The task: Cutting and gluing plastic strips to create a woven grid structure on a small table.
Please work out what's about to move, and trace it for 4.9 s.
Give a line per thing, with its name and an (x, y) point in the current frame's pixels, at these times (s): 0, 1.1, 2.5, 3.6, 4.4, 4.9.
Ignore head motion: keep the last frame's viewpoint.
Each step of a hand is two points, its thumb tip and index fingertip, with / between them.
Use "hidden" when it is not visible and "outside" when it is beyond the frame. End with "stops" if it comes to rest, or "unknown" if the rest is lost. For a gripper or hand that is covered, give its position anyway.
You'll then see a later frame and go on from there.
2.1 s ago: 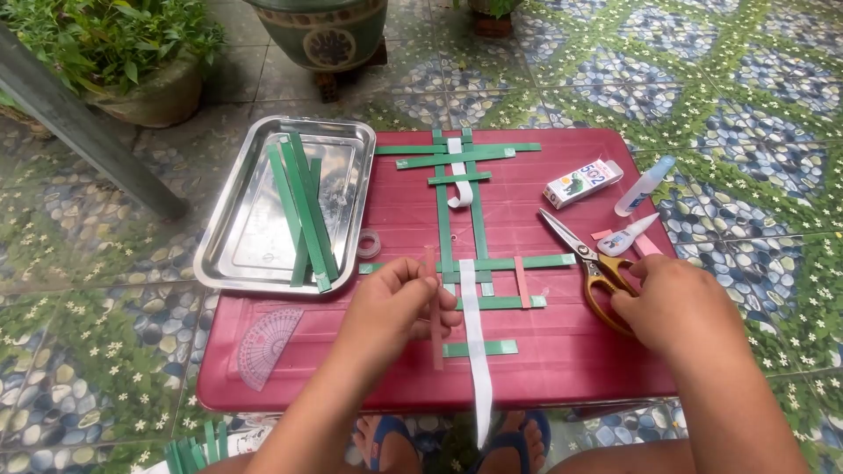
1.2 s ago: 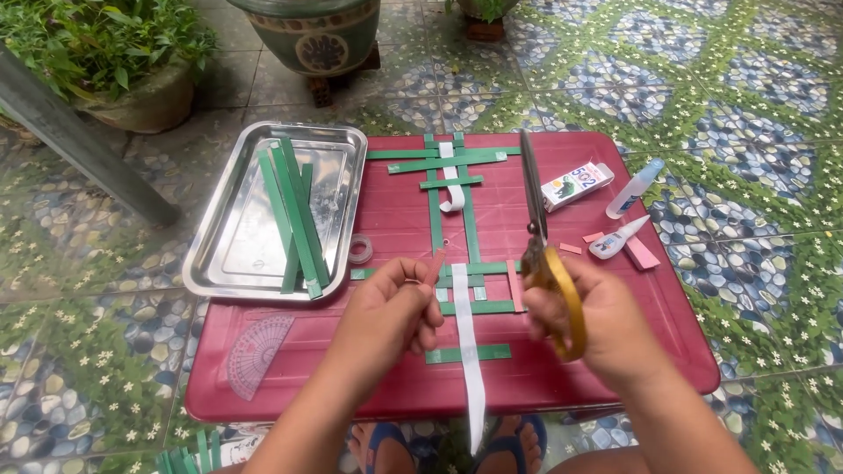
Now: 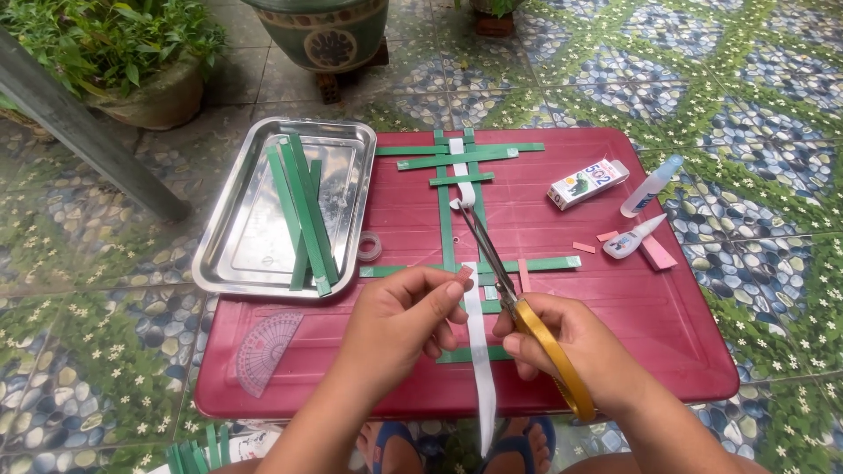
yellow-handled scissors: (514, 305) (508, 320) (521, 290) (541, 280) (547, 272) (546, 272)
long pink plastic strip: (462, 282) (458, 282) (447, 312) (430, 332) (436, 306) (443, 354)
left hand: (457, 288)/(467, 293) (449, 293)/(460, 295) (444, 286)/(444, 277) (431, 285)/(438, 295) (419, 306)/(446, 314) (449, 335)/(443, 309)
right hand: (506, 339)/(502, 338) (504, 356)/(532, 358) (499, 320)/(513, 341) (509, 309)/(511, 321) (527, 312)/(525, 311) (526, 311)/(526, 315)

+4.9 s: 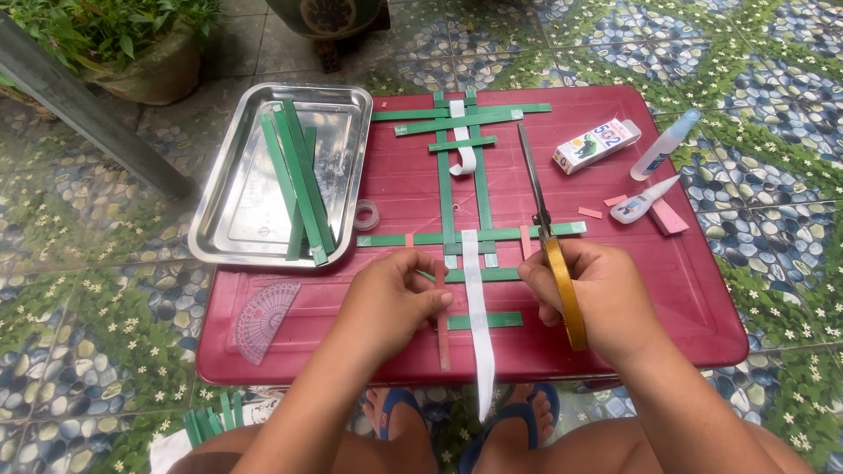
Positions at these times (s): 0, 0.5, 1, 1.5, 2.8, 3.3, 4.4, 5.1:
long pink plastic strip: (441, 320) (450, 325) (453, 324) (455, 323) (454, 323) (454, 323) (460, 325) (466, 324)
left hand: (447, 301)/(441, 275) (454, 317)/(450, 268) (454, 312)/(445, 272) (458, 310)/(441, 273) (444, 313)/(444, 273) (442, 312)/(443, 272) (458, 323)/(451, 279) (460, 321)/(453, 276)

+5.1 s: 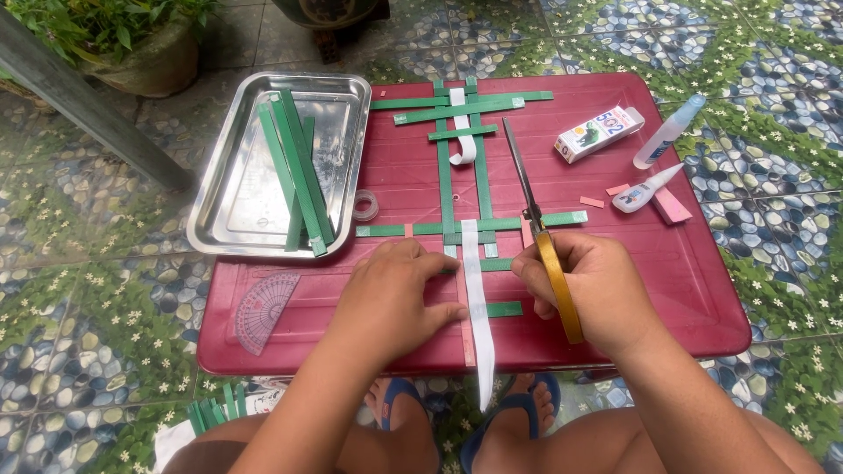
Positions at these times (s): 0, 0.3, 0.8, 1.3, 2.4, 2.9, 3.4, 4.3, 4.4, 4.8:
left hand: (460, 312)/(452, 268) (461, 313)/(454, 269) (461, 312)/(451, 269) (460, 312)/(454, 267) (458, 315)/(455, 268) (456, 321)/(454, 269) (461, 326)/(455, 269) (467, 330)/(454, 264) (467, 330)/(453, 262) (470, 313)/(455, 257)

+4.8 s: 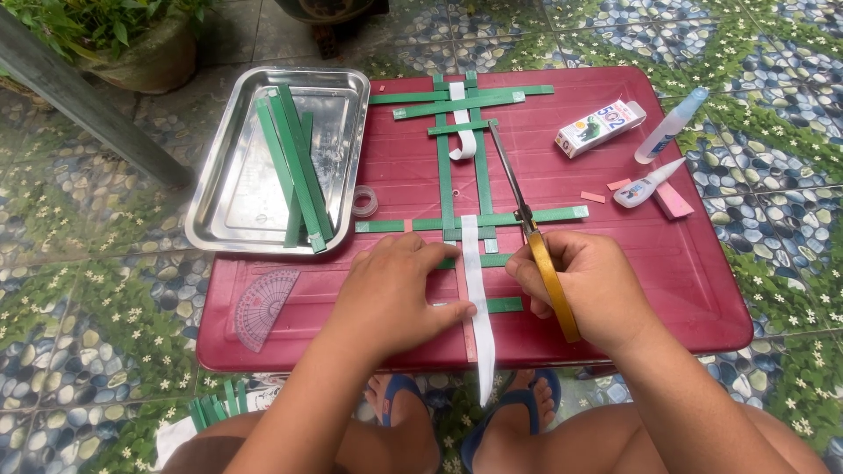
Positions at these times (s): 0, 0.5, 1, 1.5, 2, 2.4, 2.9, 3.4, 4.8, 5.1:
yellow-handled scissors: (529, 225) (527, 225) (525, 226) (524, 227) (524, 228) (543, 224) (564, 220) (562, 219) (593, 230) (610, 222)
right hand: (511, 270)/(515, 271) (508, 270)/(513, 273) (507, 268)/(512, 274) (505, 270)/(511, 275) (505, 273)/(512, 275) (524, 261)/(532, 264) (545, 250)/(564, 254) (541, 253)/(564, 256) (598, 250)/(618, 278) (615, 246)/(631, 270)

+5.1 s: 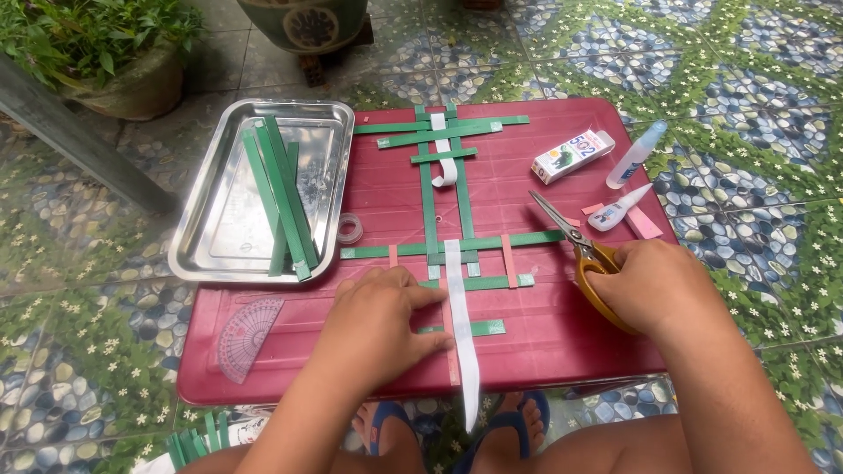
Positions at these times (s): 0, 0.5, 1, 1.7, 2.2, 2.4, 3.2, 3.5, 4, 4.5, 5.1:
small pointed glue bottle: (616, 211) (616, 211) (616, 211) (616, 211) (616, 211) (616, 211) (608, 212) (612, 218) (580, 222) (470, 278) (453, 285)
left hand: (451, 342)/(441, 291) (453, 343)/(441, 291) (452, 344)/(442, 291) (451, 344)/(442, 293) (452, 344)/(443, 292) (453, 343)/(444, 291) (451, 338)/(443, 297) (450, 338)/(441, 296) (442, 333)/(433, 301) (456, 298)/(450, 248) (444, 274)/(451, 271)
right hand: (589, 269)/(607, 292) (587, 269)/(603, 289) (567, 268)/(595, 288) (581, 266)/(604, 290) (597, 271)/(620, 279) (597, 274)/(618, 274) (597, 196)/(637, 223) (604, 200)/(623, 214) (575, 217)/(579, 216) (462, 301)/(469, 265) (523, 263)/(509, 244)

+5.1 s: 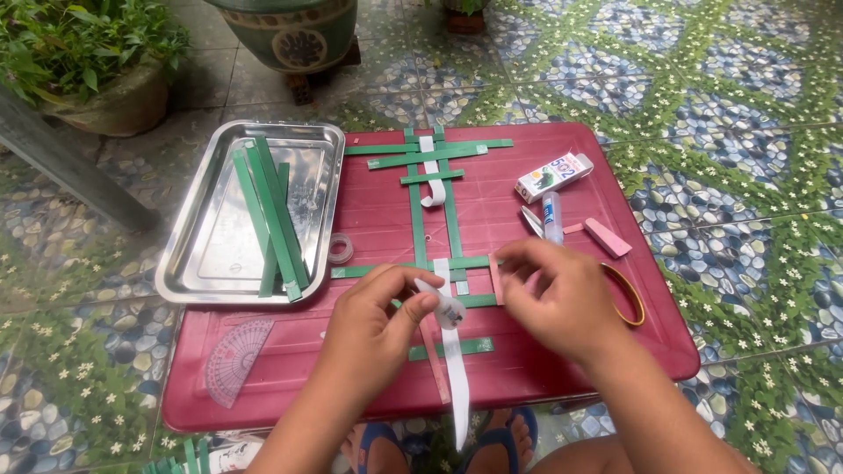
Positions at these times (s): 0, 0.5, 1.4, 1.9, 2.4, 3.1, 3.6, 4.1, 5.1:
small pointed glue bottle: (443, 303) (432, 301) (430, 297) (428, 298) (428, 298) (432, 301) (446, 308) (447, 306) (472, 286)
tall blue-capped glue bottle: (552, 217) (569, 214) (607, 179) stops
left hand: (434, 292)/(440, 289) (423, 291)/(429, 287) (419, 289)/(427, 284) (417, 289)/(425, 283) (419, 291)/(426, 284) (425, 294)/(431, 284) (448, 307)/(454, 301) (441, 293)/(429, 298) (394, 264)/(398, 273)
right hand: (509, 280)/(495, 262) (572, 228)/(584, 221) (593, 181)/(599, 191) (584, 198)/(611, 189) (614, 240)/(619, 238) (559, 243)/(550, 232) (441, 328)/(436, 311) (437, 324)/(433, 307) (470, 303)/(463, 282)

